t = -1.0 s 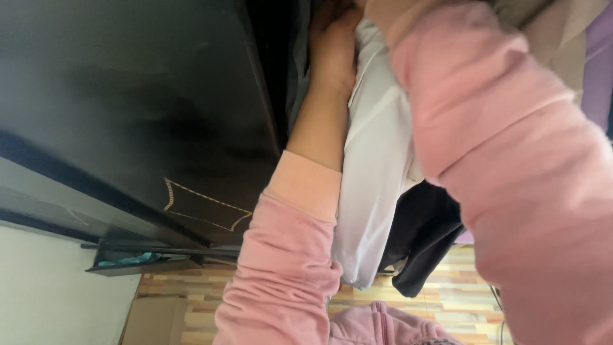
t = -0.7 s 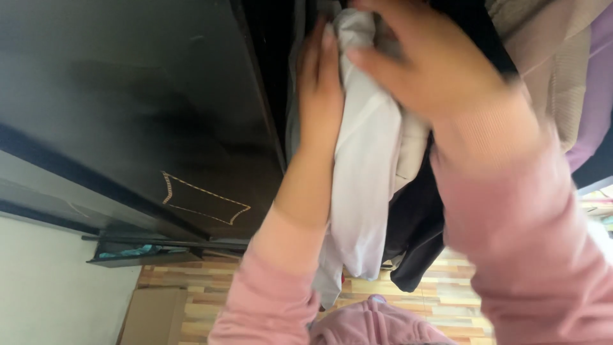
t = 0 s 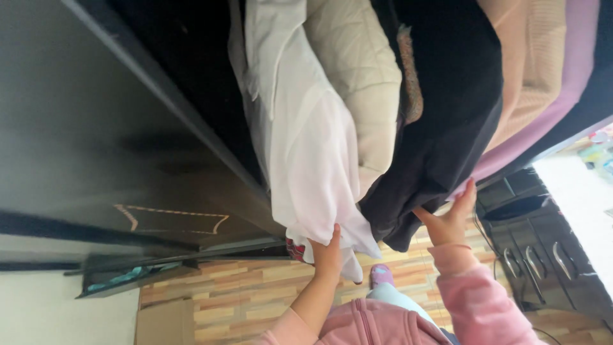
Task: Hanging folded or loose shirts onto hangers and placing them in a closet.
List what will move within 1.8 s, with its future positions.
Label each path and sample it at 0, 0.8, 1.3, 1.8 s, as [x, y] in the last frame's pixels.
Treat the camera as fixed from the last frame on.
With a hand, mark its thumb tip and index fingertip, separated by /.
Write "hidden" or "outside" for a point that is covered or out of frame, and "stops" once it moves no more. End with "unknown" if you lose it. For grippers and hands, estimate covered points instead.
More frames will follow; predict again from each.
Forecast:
white collared shirt: [305, 139] [244, 128] [250, 154] [309, 213]
left hand: [337, 225]/[313, 219] [316, 202]/[306, 198] [312, 235]/[309, 218] [362, 288]/[347, 238]
right hand: [416, 207]/[476, 177] [406, 180]/[437, 160] [419, 209]/[421, 195] [482, 249]/[474, 211]

